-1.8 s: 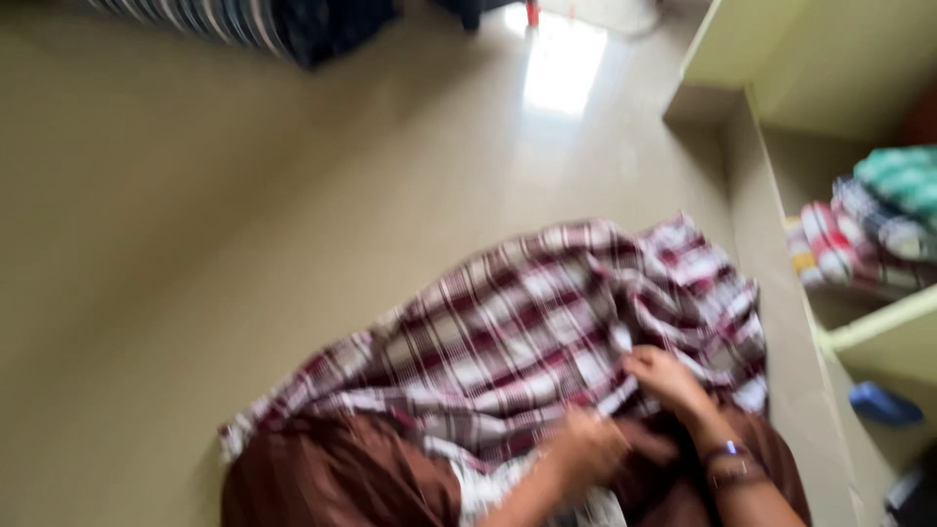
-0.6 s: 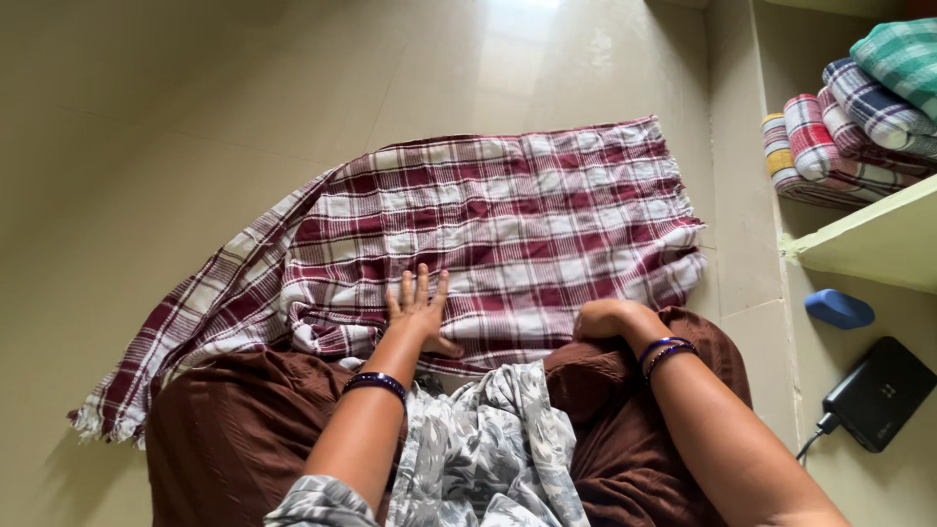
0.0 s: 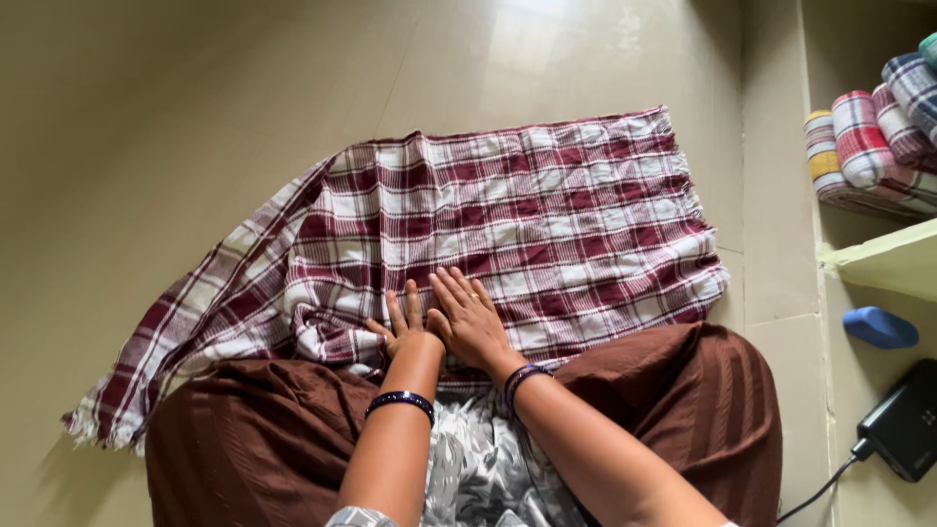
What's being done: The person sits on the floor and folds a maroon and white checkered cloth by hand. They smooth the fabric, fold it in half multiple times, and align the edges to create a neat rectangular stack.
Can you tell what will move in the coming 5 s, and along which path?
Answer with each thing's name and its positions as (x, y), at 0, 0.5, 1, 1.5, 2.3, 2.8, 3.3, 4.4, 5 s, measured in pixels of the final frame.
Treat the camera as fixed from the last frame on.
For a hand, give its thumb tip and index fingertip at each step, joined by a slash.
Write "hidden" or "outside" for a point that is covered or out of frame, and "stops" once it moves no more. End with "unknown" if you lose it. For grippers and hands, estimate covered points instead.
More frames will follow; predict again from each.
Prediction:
maroon and white checkered cloth: (432, 234) (423, 244) (418, 248) (413, 254) (400, 264) (384, 275) (375, 280) (388, 268) (410, 259)
left hand: (438, 346)/(434, 303) (437, 371)/(434, 289) (454, 379)/(437, 289) (437, 335)/(439, 304) (458, 298)/(460, 279) (459, 311)/(413, 229) (456, 321)/(412, 233) stops
right hand: (430, 312)/(433, 275) (511, 255)/(543, 235) (551, 230)/(601, 206) (554, 249)/(597, 212) (553, 259)/(609, 235) (542, 222)/(571, 189) (453, 253)/(464, 210) (456, 229)/(453, 189) (529, 176)/(544, 141)

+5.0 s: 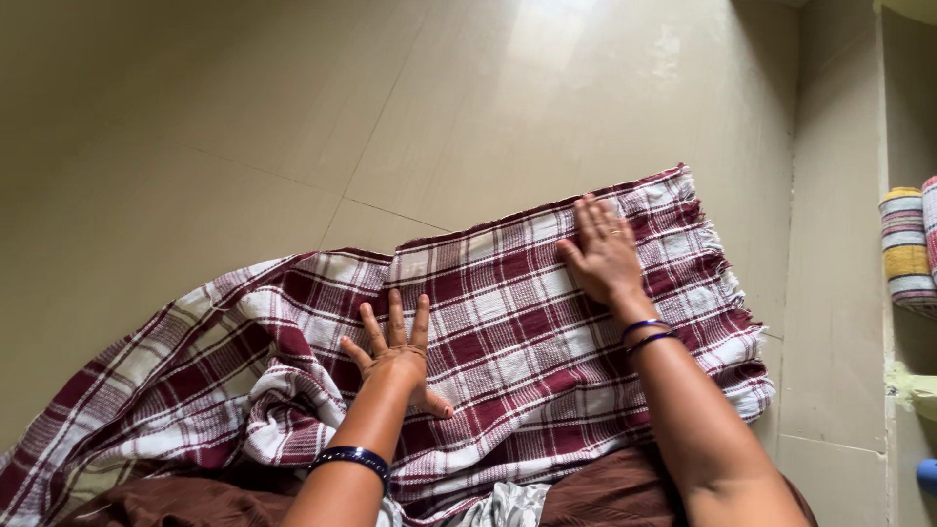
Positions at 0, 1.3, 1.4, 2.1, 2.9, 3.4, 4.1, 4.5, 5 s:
maroon and white checkered cloth: (410, 329) (435, 333) (437, 334) (436, 340) (406, 363) (411, 355) (410, 354) (408, 357) (394, 351)
left hand: (455, 420)/(422, 296) (444, 412)/(407, 298) (445, 412)/(405, 296) (470, 402)/(416, 290) (468, 352)/(476, 318) (524, 472)/(500, 357) (529, 467)/(494, 350) (526, 463)/(491, 346) (526, 460)/(492, 344)
right hand: (560, 241)/(582, 200) (500, 302)/(534, 266) (539, 290)/(577, 262) (643, 249)/(680, 232) (681, 438)/(669, 430) (565, 436)/(562, 369) (731, 333)/(784, 308) (690, 353)/(706, 330) (638, 324)/(657, 319)

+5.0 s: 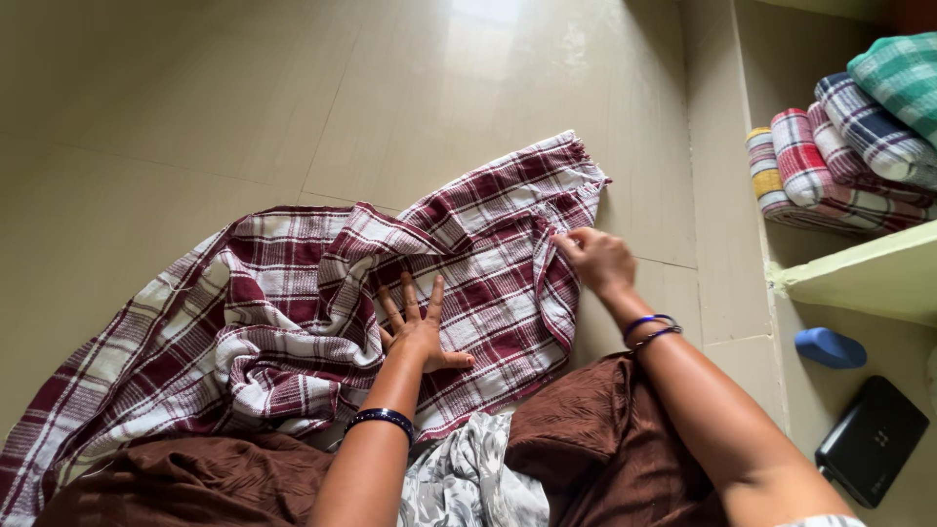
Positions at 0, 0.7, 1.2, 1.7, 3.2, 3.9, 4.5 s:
maroon and white checkered cloth: (351, 293) (355, 298) (353, 299) (354, 299) (359, 294) (355, 295) (338, 323)
left hand: (477, 365)/(438, 277) (475, 376)/(437, 279) (470, 384)/(440, 280) (474, 382)/(440, 281) (476, 385)/(442, 284) (469, 380)/(441, 289) (499, 407)/(482, 341)
right hand: (557, 241)/(574, 237) (577, 275)/(548, 251) (564, 315)/(558, 261) (619, 273)/(642, 229) (671, 311)/(654, 303) (658, 306)/(654, 299) (482, 367)/(478, 354)

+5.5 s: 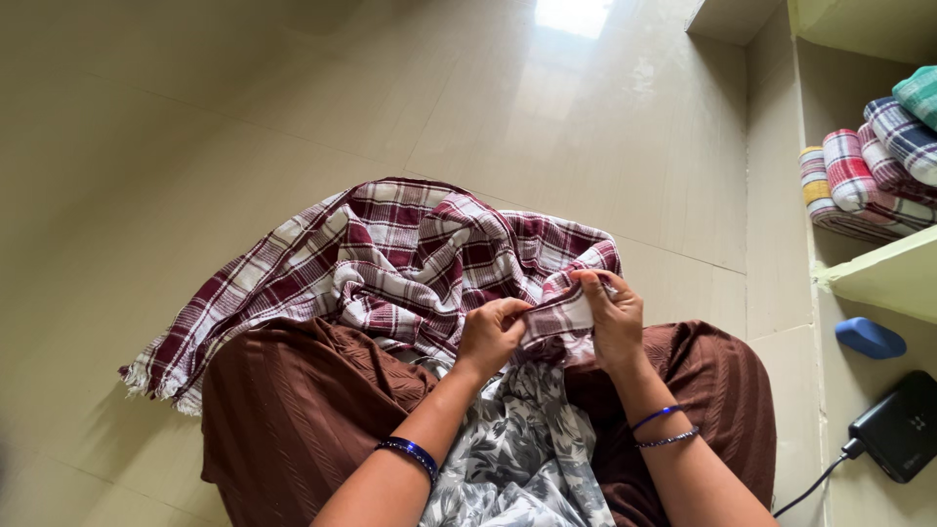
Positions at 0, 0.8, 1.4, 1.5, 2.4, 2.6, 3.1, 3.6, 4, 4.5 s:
maroon and white checkered cloth: (410, 271) (420, 275) (415, 279) (413, 276) (404, 269) (408, 268) (419, 270) (412, 268) (418, 268) (448, 268)
left hand: (525, 316)/(532, 308) (492, 302)/(496, 295) (515, 295)/(515, 296) (522, 296)/(522, 297) (514, 301)/(515, 296) (508, 296)/(506, 291) (509, 301)/(507, 299) (524, 314)/(522, 309) (518, 306)/(516, 299) (515, 301)/(509, 300)
right hand: (589, 276)/(574, 276) (731, 317)/(709, 321) (737, 281)/(719, 280) (703, 278)/(689, 275) (577, 293)/(574, 292) (618, 276)/(616, 276) (638, 266)/(648, 261) (523, 326)/(521, 301) (573, 289)/(572, 281) (666, 263)/(671, 261)

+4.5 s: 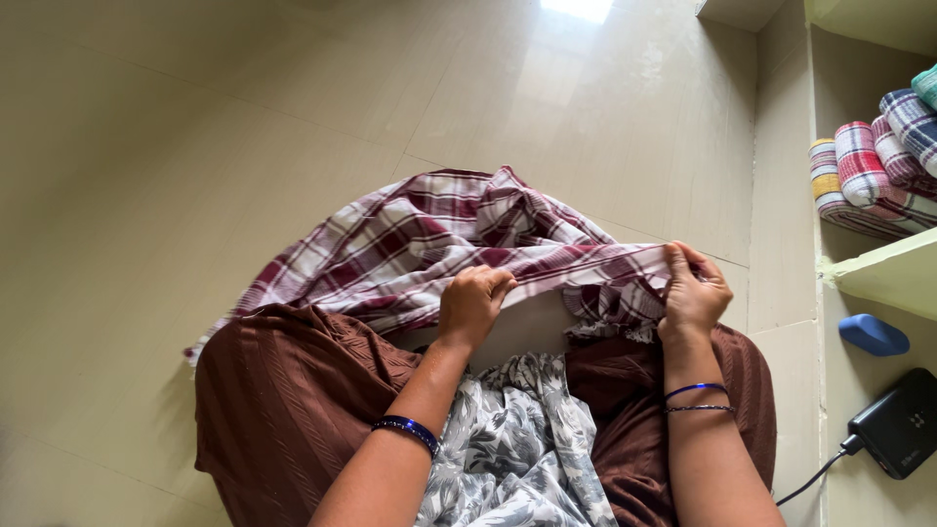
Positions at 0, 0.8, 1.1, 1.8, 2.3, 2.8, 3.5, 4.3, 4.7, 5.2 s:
maroon and white checkered cloth: (447, 249) (454, 244) (462, 242) (471, 237) (480, 233) (483, 236) (486, 243) (489, 246) (615, 341) (637, 343)
left hand: (515, 284)/(508, 283) (522, 292)/(520, 293) (513, 286)/(514, 282) (503, 285)/(512, 266) (487, 278)/(489, 263) (493, 275)/(495, 263) (472, 255)/(482, 282) (387, 233)/(388, 234) (448, 309)/(453, 309) (496, 375)/(511, 365)
right hand: (670, 246)/(675, 245) (531, 303)/(526, 285) (582, 267)/(580, 261) (529, 306)/(541, 268) (560, 272)/(557, 262) (631, 249)/(628, 244) (623, 253)/(621, 248) (590, 302)/(596, 285) (662, 313)/(659, 290) (613, 270)/(624, 242)

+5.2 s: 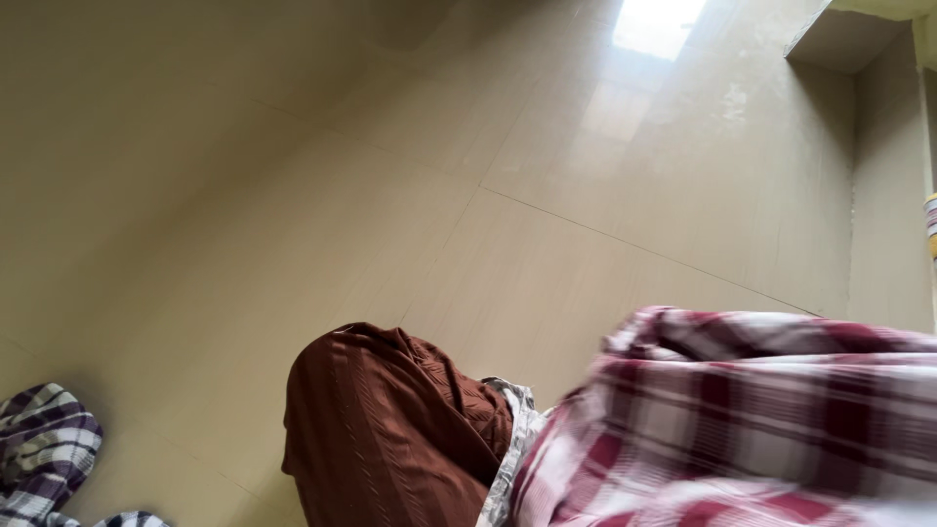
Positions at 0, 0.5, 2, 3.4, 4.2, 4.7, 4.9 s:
maroon and white checkered cloth: (747, 417) (726, 323) (662, 337) (646, 332) (650, 335) (669, 348) (673, 350)
left hand: (607, 438)/(622, 429) (569, 372)/(580, 364) (601, 391)/(613, 382) (616, 401)/(615, 392) (611, 401)/(607, 387) (611, 379)/(663, 342) (615, 366)/(661, 337)
right hand: (708, 331)/(720, 301) (595, 226)/(597, 183) (640, 393)/(642, 371) (635, 396)/(623, 386) (629, 406)/(624, 386) (689, 430)/(682, 412) (702, 437)/(694, 419)

